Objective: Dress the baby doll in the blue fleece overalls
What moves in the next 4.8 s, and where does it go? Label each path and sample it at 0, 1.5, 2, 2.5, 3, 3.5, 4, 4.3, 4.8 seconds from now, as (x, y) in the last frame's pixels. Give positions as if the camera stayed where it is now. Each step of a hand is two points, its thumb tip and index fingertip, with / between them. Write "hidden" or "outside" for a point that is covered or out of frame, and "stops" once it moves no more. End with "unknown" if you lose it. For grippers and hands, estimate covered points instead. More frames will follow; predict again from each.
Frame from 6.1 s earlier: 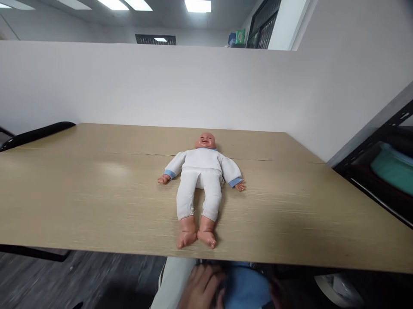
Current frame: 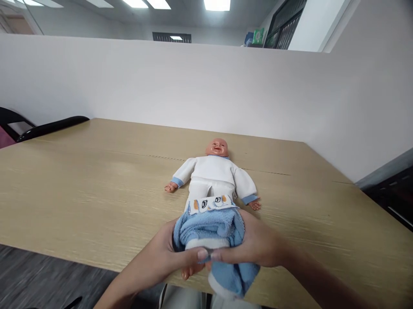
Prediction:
baby doll in white outfit: (212, 183) (212, 183) (212, 183) (211, 177) (213, 174) stops
blue fleece overalls: (215, 238) (207, 248) (207, 253) (210, 255) (215, 222) (219, 218) (218, 228) (221, 225) (224, 225)
left hand: (210, 247)/(206, 240) (191, 232)/(192, 229) (190, 238)/(191, 236) (194, 240)/(193, 230) (193, 213)/(194, 206) (199, 212)/(196, 185) (227, 216)/(222, 204) (232, 208)/(227, 204) (220, 221)/(228, 214)
right hand: (214, 252)/(203, 222) (200, 231)/(195, 223) (202, 234)/(198, 221) (202, 246)/(197, 226) (216, 228)/(214, 218) (235, 210)/(230, 197) (237, 228)/(228, 220) (240, 213)/(226, 203) (243, 215)/(231, 209)

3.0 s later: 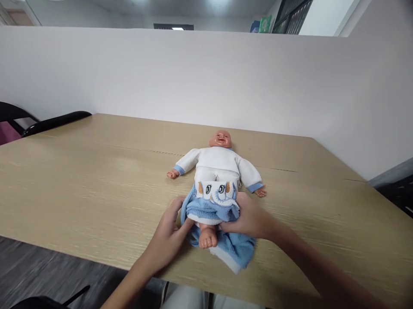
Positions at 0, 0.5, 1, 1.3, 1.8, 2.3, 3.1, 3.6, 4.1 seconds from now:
blue fleece overalls: (218, 220) (222, 216) (222, 226) (225, 224) (228, 223) (228, 223) (230, 225) (232, 226) (230, 219)
left hand: (196, 211)/(197, 203) (202, 210)/(199, 182) (231, 214)/(226, 201) (237, 207)/(231, 202) (224, 220)/(232, 212) (229, 215)/(233, 209) (228, 231)/(237, 221) (220, 230)/(237, 221) (220, 228)/(233, 217)
right hand: (219, 226)/(218, 216) (240, 208)/(234, 195) (242, 227)/(232, 218) (245, 211)/(230, 201) (248, 214)/(235, 207) (255, 235)/(243, 228) (255, 223)/(247, 221) (269, 238)/(229, 217) (274, 246)/(229, 219)

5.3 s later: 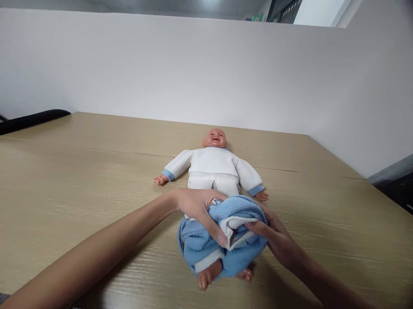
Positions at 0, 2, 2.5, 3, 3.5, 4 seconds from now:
blue fleece overalls: (223, 237) (231, 270) (222, 265) (228, 255) (229, 251) (226, 240)
left hand: (215, 254)/(233, 231) (232, 269)/(230, 226) (227, 273)/(237, 224) (234, 262)/(247, 221) (235, 269)/(236, 236) (202, 227)/(206, 218)

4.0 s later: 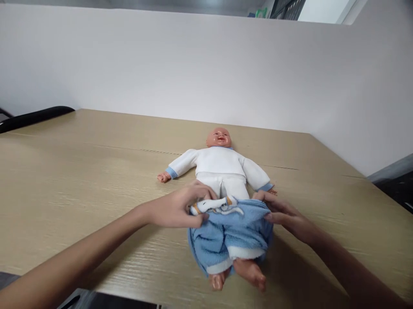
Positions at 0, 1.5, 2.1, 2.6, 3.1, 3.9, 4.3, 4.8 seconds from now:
blue fleece overalls: (229, 232) (225, 215) (225, 211) (218, 209) (215, 208) (213, 211) stops
left hand: (206, 220)/(210, 212) (206, 184)/(211, 184) (203, 182)/(203, 177) (200, 171)/(198, 175) (203, 167)/(205, 165) (193, 177)/(195, 179) (193, 171)/(196, 171) (191, 184)/(191, 182)
right hand: (264, 216)/(258, 214) (246, 189)/(234, 185) (245, 188)/(244, 188) (243, 182)/(242, 184) (236, 176)/(236, 177) (244, 177)/(235, 177) (244, 177)/(241, 180) (242, 193)/(237, 188)

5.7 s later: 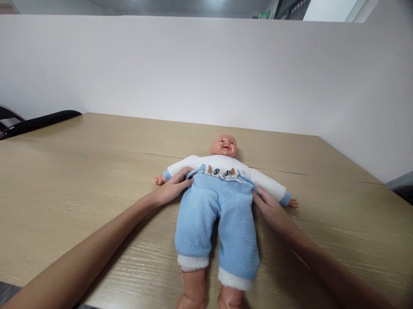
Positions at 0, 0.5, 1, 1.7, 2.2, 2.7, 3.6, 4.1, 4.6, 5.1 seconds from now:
blue fleece overalls: (218, 215) (218, 208) (222, 207) (220, 205) (220, 206) (219, 211) (220, 211) (221, 210) (220, 212) (217, 210)
left hand: (196, 179)/(200, 178) (196, 171)/(198, 170) (199, 172)/(201, 167) (197, 169)/(198, 169) (198, 169)/(201, 169) (192, 167)/(192, 171) (194, 166)/(195, 168) (192, 166)/(192, 167) (191, 169)/(192, 168) (189, 171)/(191, 167)
right hand: (246, 191)/(242, 191) (248, 183)/(241, 181) (251, 181)/(243, 182) (249, 181)/(241, 177) (252, 183)/(243, 179) (254, 184)/(253, 185) unknown

